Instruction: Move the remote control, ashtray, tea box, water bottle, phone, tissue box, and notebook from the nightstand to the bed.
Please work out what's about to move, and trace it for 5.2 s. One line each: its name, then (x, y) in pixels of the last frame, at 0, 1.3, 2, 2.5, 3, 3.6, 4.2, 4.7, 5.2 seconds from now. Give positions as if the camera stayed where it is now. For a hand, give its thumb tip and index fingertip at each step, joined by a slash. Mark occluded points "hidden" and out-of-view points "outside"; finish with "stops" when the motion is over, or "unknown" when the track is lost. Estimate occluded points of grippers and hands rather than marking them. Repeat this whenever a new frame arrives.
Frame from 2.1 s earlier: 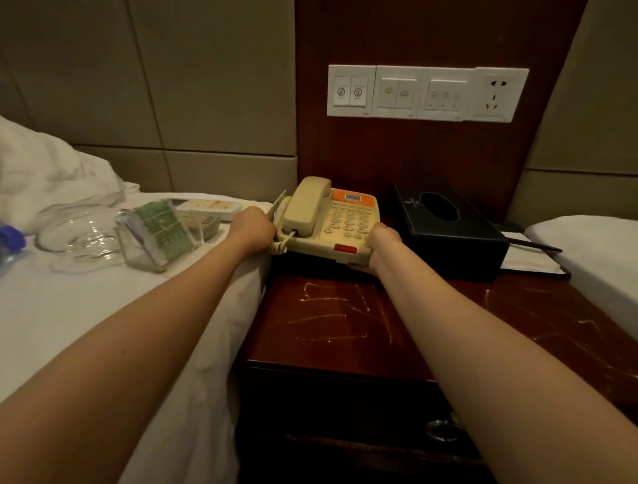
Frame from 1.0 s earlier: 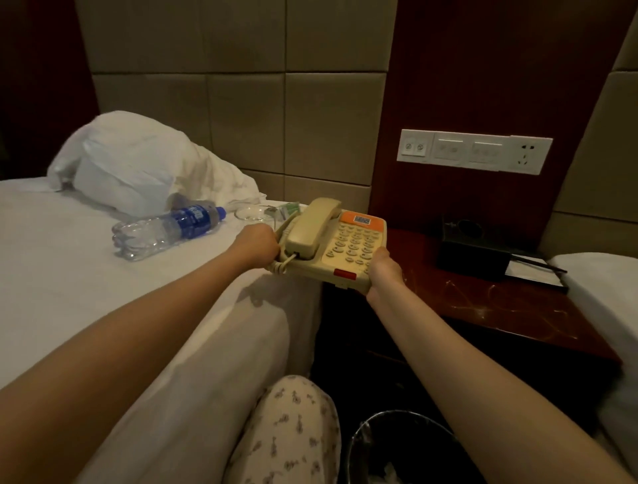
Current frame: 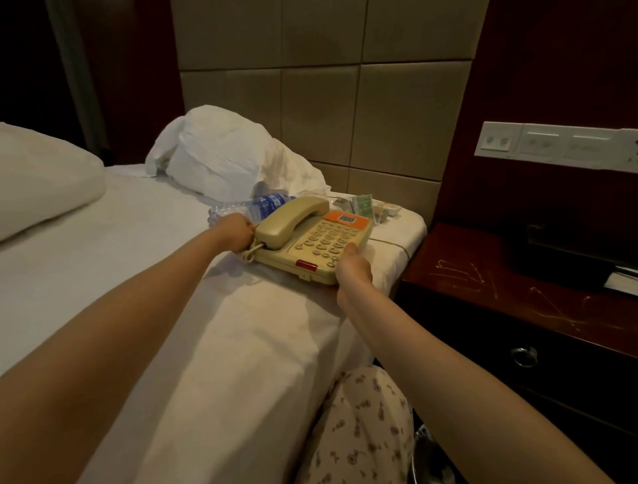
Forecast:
beige corded telephone: (309, 240) (371, 254) stops
black tissue box: (563, 254) (563, 254) (563, 254) (561, 248) (563, 252) (547, 232) (464, 223) (317, 206) (202, 246)
left hand: (248, 224)/(248, 235) (380, 213)/(390, 208) (510, 252)/(516, 237) (545, 239)/(524, 247) (552, 250)/(559, 234) (551, 264)/(543, 229) (482, 248)/(466, 206) (351, 237)/(329, 191) (257, 283)/(211, 243)
right hand: (350, 244)/(332, 263) (424, 252)/(426, 266) (582, 283)/(590, 269) (596, 247)/(591, 267) (565, 272)/(557, 246) (549, 271)/(546, 236) (477, 260)/(467, 220) (355, 261)/(336, 209) (263, 299)/(225, 251)

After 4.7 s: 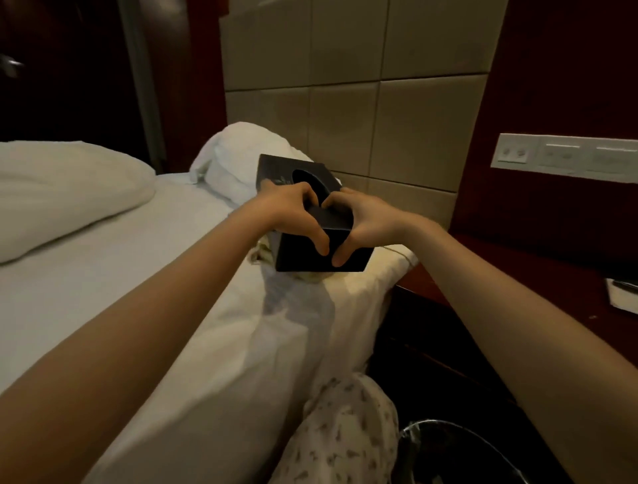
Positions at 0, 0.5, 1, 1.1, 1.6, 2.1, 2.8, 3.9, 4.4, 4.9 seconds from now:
black tissue box: (309, 212) (206, 242) (207, 256) (207, 256) (212, 258) stops
notepad in black holder with pen: (624, 294) (624, 294) (624, 294) (624, 294) (624, 294) (624, 294) (624, 294) outside outside (543, 242)
left hand: (327, 238)/(315, 198) (249, 272)/(219, 239) (248, 272)/(217, 243) (248, 275)/(216, 242) (301, 229)/(289, 210) (419, 247)/(426, 248) (593, 293)/(599, 291) (630, 284)/(621, 287) (603, 276)/(626, 278) (511, 246)/(519, 243)
right hand: (330, 259)/(319, 214) (253, 286)/(228, 245) (253, 288)/(226, 250) (255, 286)/(227, 243) (322, 248)/(320, 221) (461, 255)/(456, 244) outside outside outside (566, 244)/(563, 246)

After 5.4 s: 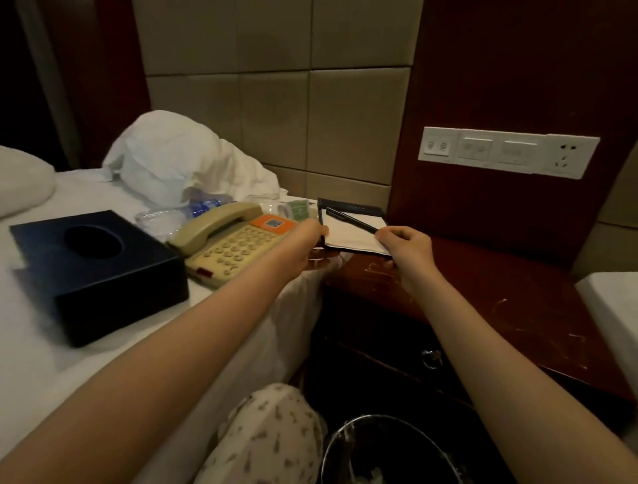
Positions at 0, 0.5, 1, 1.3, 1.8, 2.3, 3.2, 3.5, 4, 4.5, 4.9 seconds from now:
notepad in black holder with pen: (354, 229) (243, 216) (76, 223) outside outside outside outside outside hidden hidden hidden
left hand: (326, 236)/(331, 233) (220, 224)/(229, 223) (58, 234)/(75, 234) outside outside outside (195, 243)/(204, 239) (290, 245)/(299, 246) (417, 266)/(428, 273) (583, 327)/(600, 335) outside
right hand: (375, 230)/(376, 232) (282, 219)/(279, 218) (149, 219)/(149, 219) (44, 236)/(51, 234) outside outside (270, 236)/(263, 237) (359, 245)/(348, 249) (500, 281)/(489, 288) outside outside

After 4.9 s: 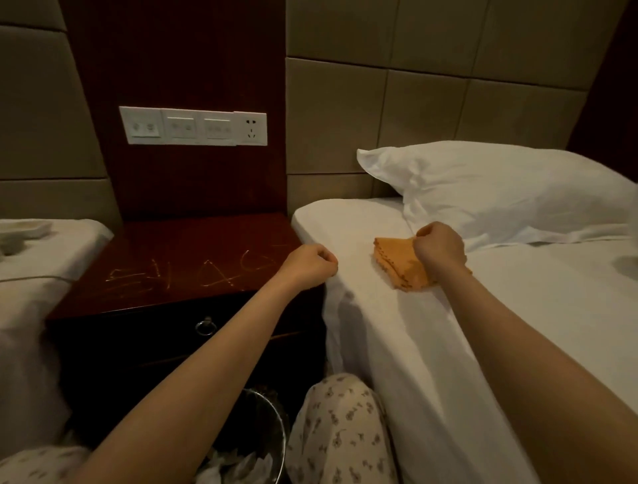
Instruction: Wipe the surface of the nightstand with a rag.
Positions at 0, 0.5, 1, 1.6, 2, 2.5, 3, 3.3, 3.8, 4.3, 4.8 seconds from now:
orange cloth rag: (404, 262) (370, 246) (240, 214) (165, 210) (135, 219) (129, 214) (126, 228) (114, 242) (100, 272) (88, 295) (86, 304)
left hand: (333, 265)/(337, 266) (315, 263)/(313, 255) (236, 211)/(202, 188) (160, 212)/(159, 204) (133, 224)/(119, 215) (146, 223)/(147, 223) (130, 235)/(124, 240) (121, 251)/(108, 256) (107, 275)/(102, 278) (97, 297)/(86, 301) (99, 306)/(75, 314)
right hand: (425, 242)/(420, 234) (380, 210)/(385, 211) (263, 188)/(258, 177) (191, 194)/(187, 180) (149, 240)/(146, 226) (159, 222)/(144, 217) (148, 237)/(144, 239) (141, 251)/(136, 254) (132, 278)/(121, 281) (128, 296)/(112, 301) (129, 302)/(117, 311)

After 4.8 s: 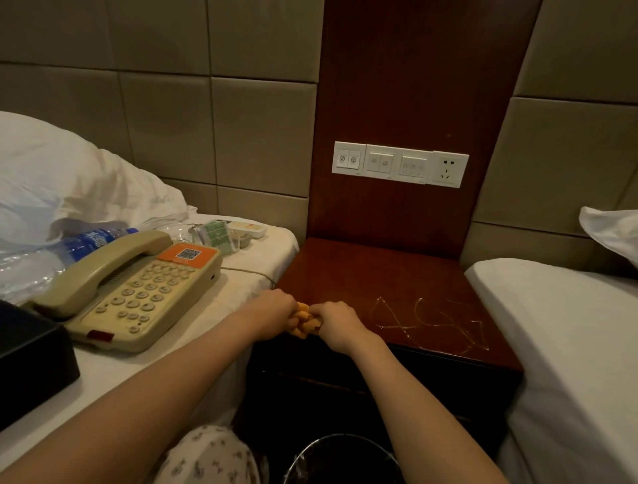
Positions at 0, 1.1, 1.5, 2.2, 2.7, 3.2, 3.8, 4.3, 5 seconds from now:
orange cloth rag: (304, 320) (361, 266) (358, 246) (357, 251) (354, 268) (356, 295) (355, 325) (362, 335) (392, 290)
left hand: (295, 316)/(282, 319) (360, 276)/(363, 251) (350, 254)/(359, 237) (354, 247)/(348, 253) (346, 263)/(343, 267) (352, 293)/(339, 296) (358, 324)/(345, 329) (361, 334)/(348, 342) (388, 288)/(378, 290)
right hand: (319, 321)/(306, 324) (375, 261)/(359, 251) (373, 243)/(361, 233) (368, 244)/(358, 242) (367, 263)/(355, 260) (372, 290)/(358, 288) (381, 318)/(363, 317) (386, 331)/(369, 326) (412, 286)/(393, 279)

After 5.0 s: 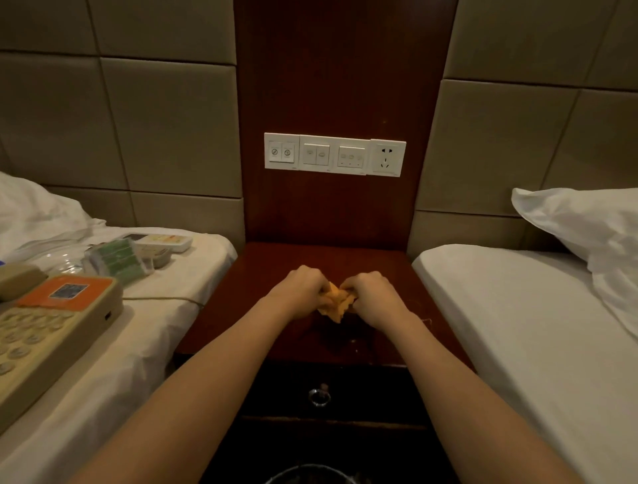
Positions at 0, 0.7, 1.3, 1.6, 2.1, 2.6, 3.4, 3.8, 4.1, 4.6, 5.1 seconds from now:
orange cloth rag: (336, 301) (351, 250) (352, 255) (353, 271) (358, 304) (358, 335) (358, 370) (362, 368) (380, 316) (395, 264) (390, 255)
left hand: (331, 300)/(320, 304) (342, 250)/(342, 251) (343, 253)/(344, 250) (343, 269)/(343, 265) (348, 304)/(346, 298) (352, 338)/(349, 332) (345, 364)/(342, 374) (344, 356)/(346, 362) (362, 308)/(362, 312) (383, 260)/(386, 260) (381, 253)/(377, 252)
right hand: (356, 294)/(337, 288) (366, 247)/(352, 241) (364, 252)/(353, 249) (366, 268)/(355, 264) (372, 301)/(360, 296) (378, 332)/(361, 326) (386, 366)/(366, 366) (386, 370)/(370, 372) (392, 317)/(378, 312) (403, 266)/(396, 258) (401, 253)/(391, 251)

